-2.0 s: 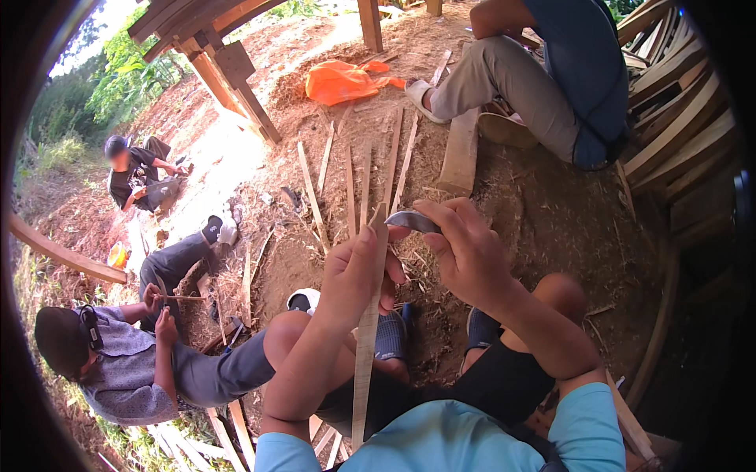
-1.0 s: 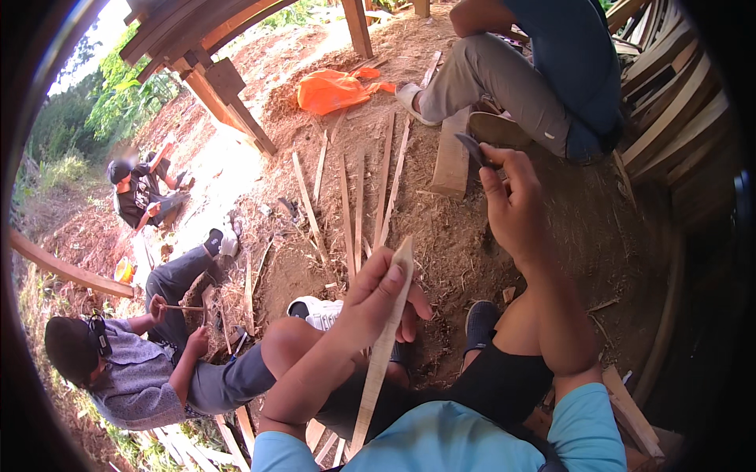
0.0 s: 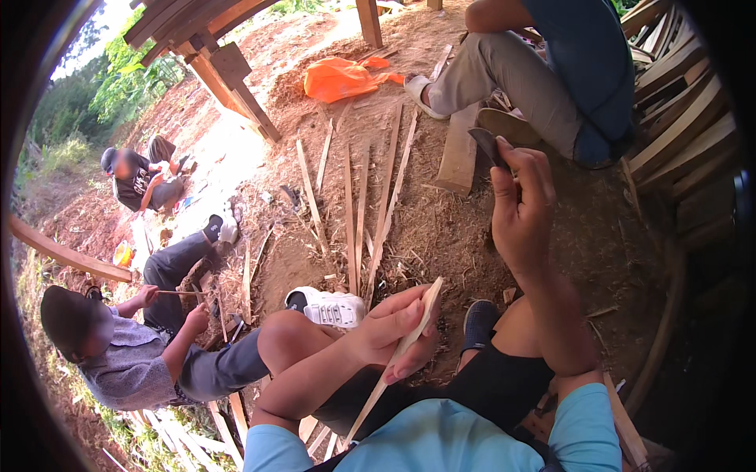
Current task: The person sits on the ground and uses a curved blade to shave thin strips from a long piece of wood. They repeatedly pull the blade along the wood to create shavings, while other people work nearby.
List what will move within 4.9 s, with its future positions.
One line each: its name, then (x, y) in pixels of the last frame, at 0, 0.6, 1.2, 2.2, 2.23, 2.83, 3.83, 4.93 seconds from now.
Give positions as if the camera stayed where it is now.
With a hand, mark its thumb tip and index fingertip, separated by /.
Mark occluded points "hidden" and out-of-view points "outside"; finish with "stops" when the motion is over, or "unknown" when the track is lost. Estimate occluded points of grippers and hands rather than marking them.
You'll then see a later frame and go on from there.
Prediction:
long pointed wooden strip: (397, 356) (372, 339) (380, 339) (351, 326) (352, 325) (360, 330) (367, 361) (367, 345)
small curved knife: (489, 146) (404, 252) (416, 228) (402, 214) (402, 214) (395, 246) (495, 125) (434, 161)
left hand: (403, 291)/(416, 318) (358, 257)/(383, 277) (369, 254)/(396, 268) (340, 239)/(369, 250) (341, 238)/(370, 250) (352, 245)/(378, 259) (404, 268)/(410, 286) (405, 254)/(420, 274)
right hand: (481, 176)/(483, 149) (426, 264)/(412, 237) (429, 240)/(426, 212) (413, 235)/(407, 211) (413, 235)/(407, 210) (404, 259)/(390, 232) (485, 138)/(484, 127) (448, 175)/(446, 145)

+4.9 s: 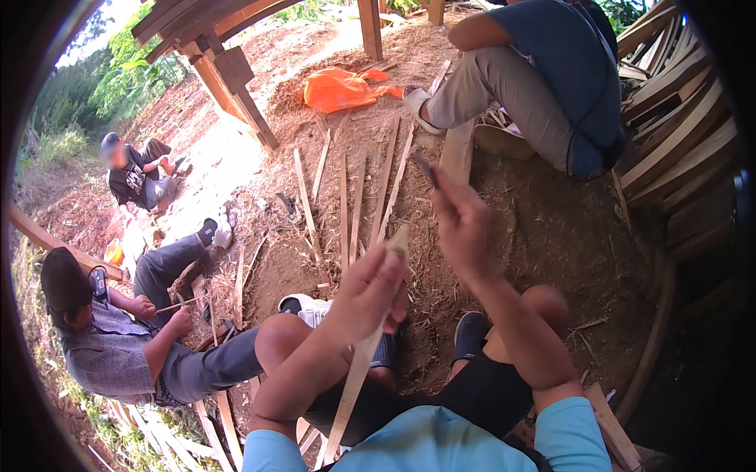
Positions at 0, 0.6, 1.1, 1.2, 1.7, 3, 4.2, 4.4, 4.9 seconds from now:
long pointed wooden strip: (364, 349) (351, 345) (370, 336) (375, 335) (362, 336) (347, 350) (356, 378) (342, 355) (346, 352)
small curved knife: (430, 175) (382, 245) (389, 240) (401, 211) (399, 248) (399, 253) (430, 164) (432, 180) (386, 238)
left hand: (402, 262)/(415, 282) (349, 244)/(382, 258) (368, 255)/(378, 263) (392, 270)/(393, 278) (380, 260)/(387, 253) (363, 265)/(380, 273) (405, 297)/(412, 307) (372, 261)/(389, 271) (365, 251)/(382, 261)
right hand: (443, 188)/(441, 160) (401, 259)/(389, 226) (407, 252)/(392, 220) (424, 221)/(415, 188) (420, 256)/(402, 228) (419, 256)/(398, 230) (434, 184)/(432, 159) (440, 199)/(435, 168) (408, 251)/(392, 222)

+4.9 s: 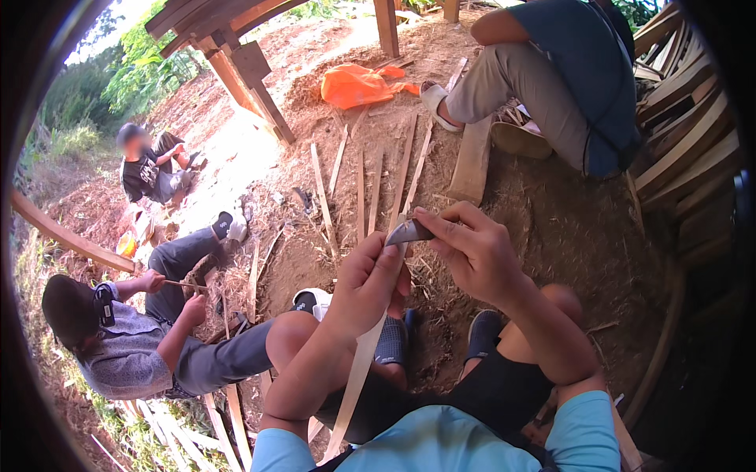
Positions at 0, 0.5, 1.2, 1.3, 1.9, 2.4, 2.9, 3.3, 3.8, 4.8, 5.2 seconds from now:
long pointed wooden strip: (367, 345) (383, 343) (407, 326) (428, 355) (410, 336) (440, 358) (416, 338) (434, 349) (424, 332) (383, 354) (371, 329)
small curved knife: (412, 230) (478, 185) (433, 230) (485, 159) (439, 252) (536, 159) (451, 253) (502, 174) (457, 237) (461, 224) (439, 228)
left hand: (391, 242)/(407, 253) (416, 250)/(428, 275) (409, 249)/(430, 279) (441, 272)/(452, 299) (400, 238)/(426, 267) (462, 264)/(463, 287) (423, 252)/(442, 257) (460, 257)/(469, 279) (425, 234)/(442, 248) (422, 235)/(438, 254) (387, 228)/(408, 244)
right hand: (434, 244)/(419, 214) (484, 200)/(480, 167) (454, 232)/(448, 197) (481, 195)/(483, 163) (458, 262)/(444, 232) (525, 186)/(523, 156) (466, 262)/(455, 231) (501, 194)/(497, 167) (469, 250)/(458, 222) (470, 238)/(466, 207) (448, 239)/(445, 210)

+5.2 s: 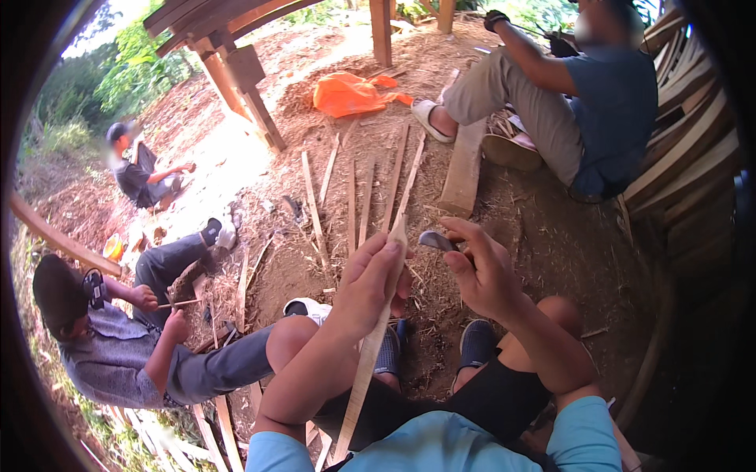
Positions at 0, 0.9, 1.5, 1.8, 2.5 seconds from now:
long pointed wooden strip: (372, 342) (381, 330) (378, 344) (385, 338) (393, 373)
small curved knife: (441, 242) (414, 229) (439, 235) (419, 258) (494, 147)
left hand: (390, 242)/(409, 258) (382, 248)/(397, 263) (405, 259)/(416, 279) (404, 261)/(416, 277) (430, 281)/(438, 304)
right hand: (449, 253)/(447, 224) (425, 240)/(424, 219) (447, 248)/(445, 226) (430, 263)/(425, 241) (491, 175)/(492, 165)

